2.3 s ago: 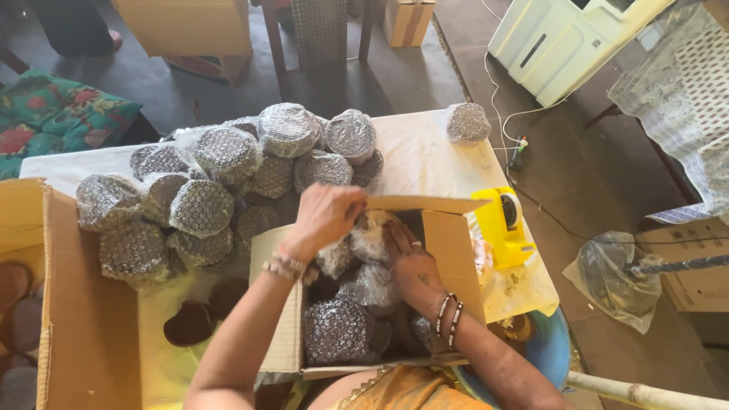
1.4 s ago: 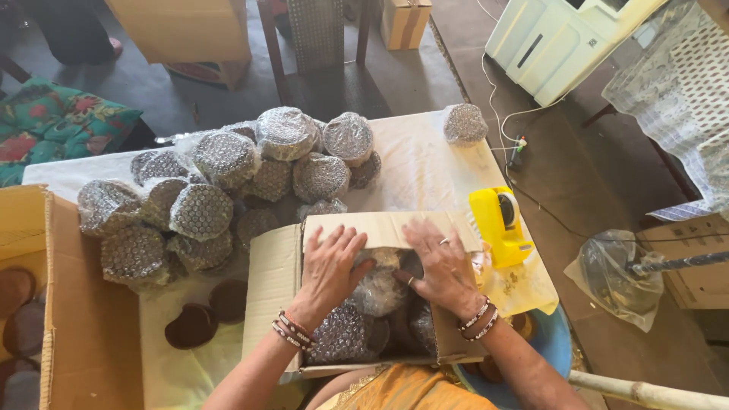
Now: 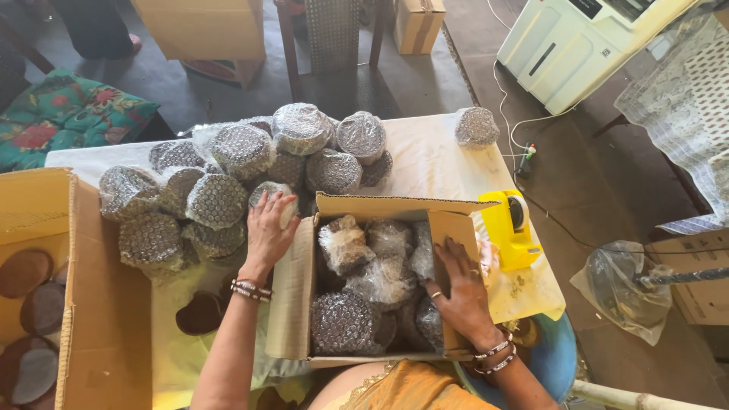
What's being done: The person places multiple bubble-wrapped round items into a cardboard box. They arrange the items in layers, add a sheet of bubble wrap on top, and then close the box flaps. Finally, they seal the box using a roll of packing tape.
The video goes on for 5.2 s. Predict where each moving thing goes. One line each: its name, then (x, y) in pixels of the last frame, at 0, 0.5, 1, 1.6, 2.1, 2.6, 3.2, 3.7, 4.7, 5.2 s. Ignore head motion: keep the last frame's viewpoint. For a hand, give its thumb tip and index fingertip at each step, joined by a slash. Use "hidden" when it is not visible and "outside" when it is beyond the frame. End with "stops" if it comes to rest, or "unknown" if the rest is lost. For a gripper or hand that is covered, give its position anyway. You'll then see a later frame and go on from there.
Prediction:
small cardboard box: (378, 282) (382, 289) (382, 287) (370, 288) (400, 286) (397, 287) (397, 290) (392, 295) (385, 283) (399, 283)
bubble-wrapped round item: (273, 203) (297, 218) stops
left hand: (299, 218)/(293, 198) (390, 226)/(384, 208) (286, 275)/(260, 254) (259, 343)/(259, 342) (393, 277)/(388, 238) (419, 270)/(417, 229) (432, 280)/(426, 228) (428, 276)/(422, 227) (378, 224)/(386, 221) (410, 299)/(405, 244)
right hand: (428, 282)/(439, 245) (427, 268)/(445, 234) (412, 286)/(410, 239) (423, 282)/(407, 237) (415, 282)/(410, 246) (411, 283)/(421, 239) (496, 305)/(504, 292) (488, 363)/(468, 351) (418, 323)/(432, 295) (425, 280)/(441, 245)

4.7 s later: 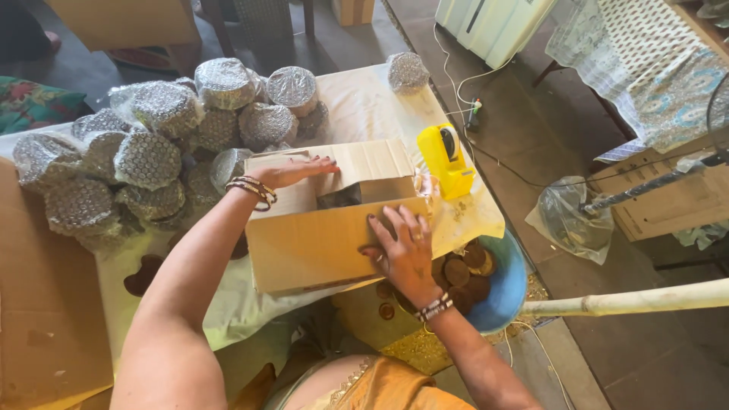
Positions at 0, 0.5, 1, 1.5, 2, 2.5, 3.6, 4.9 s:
small cardboard box: (336, 222) (348, 219) (345, 221) (342, 219) (351, 223) (342, 216) (352, 227) (351, 227)
left hand: (324, 169)/(335, 170) (361, 233)/(351, 183) (372, 227)/(368, 182) (372, 223)/(369, 185) (372, 233)/(353, 182) (373, 235)/(360, 185) (375, 229)/(364, 191) (378, 228)/(368, 180)
right hand: (366, 249)/(374, 219) (372, 212)/(383, 177) (375, 210)/(382, 185) (377, 199)/(382, 183) (346, 180)/(343, 160) (336, 184)/(336, 167) (353, 194)/(353, 169) (290, 191)/(283, 172)

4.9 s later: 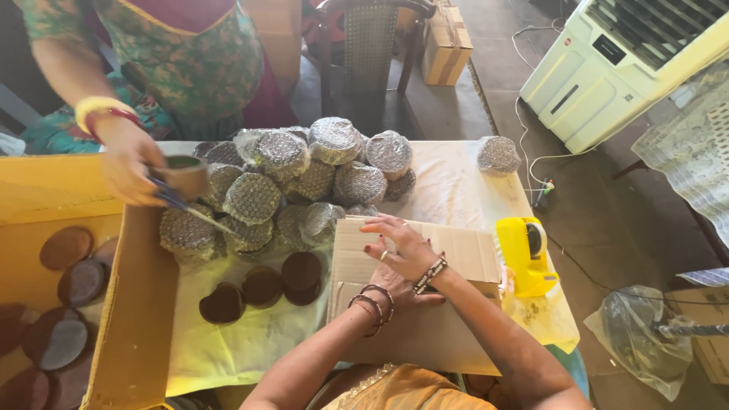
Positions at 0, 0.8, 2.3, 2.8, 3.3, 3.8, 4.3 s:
dark-handled scissors: (185, 206) (286, 261) (298, 268) stops
left hand: (441, 303)/(439, 250) (442, 290)/(447, 252) outside (406, 233)/(397, 210) (402, 244)/(395, 224) (406, 246)/(398, 227) (416, 255)/(410, 232)
right hand: (368, 251)/(364, 230) (285, 301)/(275, 286) (389, 280)/(384, 237) (393, 273)/(385, 228) (391, 279)/(389, 231) (396, 282)/(393, 231) (399, 273)/(394, 232)

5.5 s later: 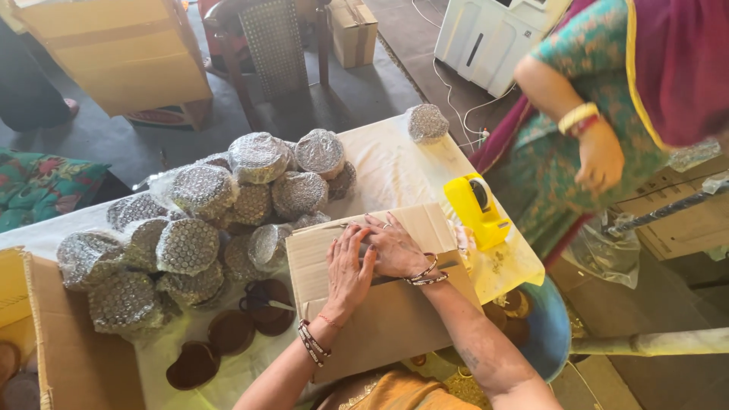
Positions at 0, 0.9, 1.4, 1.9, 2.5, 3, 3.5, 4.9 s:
left hand: (372, 250)/(364, 230) (366, 250)/(359, 235) (360, 251)/(355, 236) (361, 251)/(354, 235) (361, 251)/(355, 235) (361, 251)/(355, 237) (361, 251)/(355, 238) (204, 346)/(193, 352)
right hand: (365, 261)/(354, 232) (363, 268)/(351, 233) (358, 276)/(347, 232) (359, 274)/(349, 233) (359, 273)/(349, 234) (360, 274)/(348, 233) (359, 276)/(348, 234) (347, 277)/(343, 242)

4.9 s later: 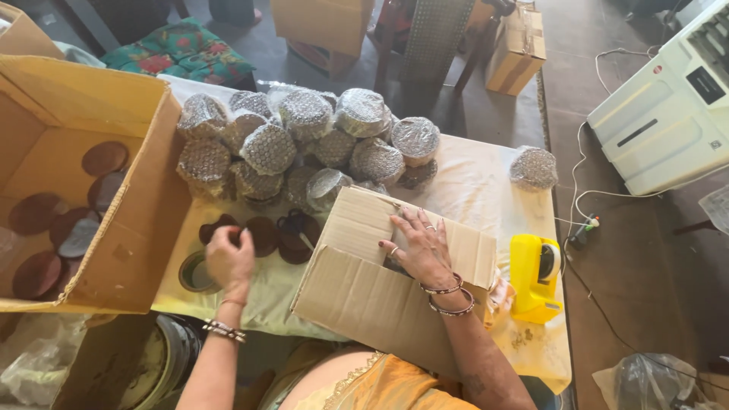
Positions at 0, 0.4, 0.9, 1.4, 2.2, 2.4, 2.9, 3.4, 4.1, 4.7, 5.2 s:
brown packing tape roll: (200, 271) (188, 269) (415, 192) (426, 195) (440, 195) (445, 196) (437, 194) (435, 195) (424, 195) (416, 201) (423, 218)
left hand: (246, 231)/(236, 231) (222, 263)/(206, 261) (420, 213)/(418, 200) (429, 224)/(431, 210) (427, 219)/(425, 203) (428, 223)/(427, 209) (427, 217)/(428, 205) (427, 219)/(428, 206) (407, 210)/(408, 182) (395, 204)/(411, 190) (400, 223)/(408, 219)
right hand: (382, 245)/(395, 215) (381, 246)/(394, 217) (403, 243)/(410, 218) (450, 218)/(456, 206) (438, 230)/(439, 212) (441, 223)/(443, 209) (438, 231)/(439, 210) (438, 230)/(438, 212) (427, 226)/(437, 209) (423, 228)/(442, 203) (432, 232)/(449, 201)

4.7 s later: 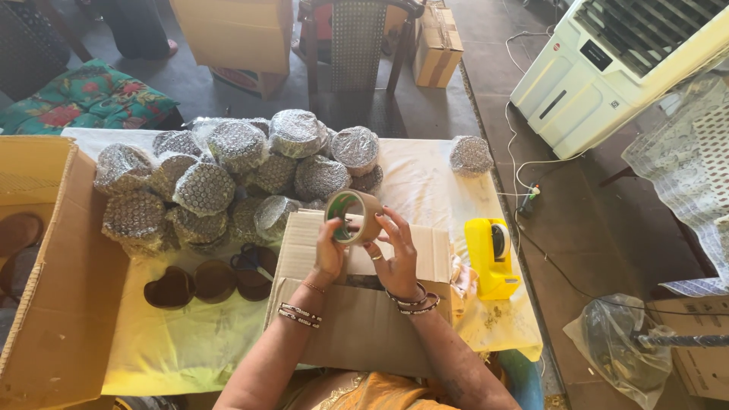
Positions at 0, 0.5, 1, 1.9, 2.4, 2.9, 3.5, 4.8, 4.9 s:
brown packing tape roll: (353, 218) (364, 232) (370, 220) (362, 217) (371, 223) (366, 221) (370, 221) (384, 212) (384, 211)
left hand: (338, 221)/(351, 204) (347, 238)/(355, 233) (360, 230)/(355, 197) (326, 211)/(362, 216) (334, 211)/(359, 205) (335, 212)/(356, 210) (344, 210)/(358, 209) (363, 221)/(371, 223) (362, 222)/(371, 226)
right hand: (366, 242)/(379, 214) (374, 245)/(385, 211) (393, 222)/(391, 207) (389, 227)/(392, 213) (386, 232)/(402, 218) (373, 237)/(391, 215) (378, 237)/(395, 208) (389, 226)/(405, 204) (384, 231)/(404, 205)

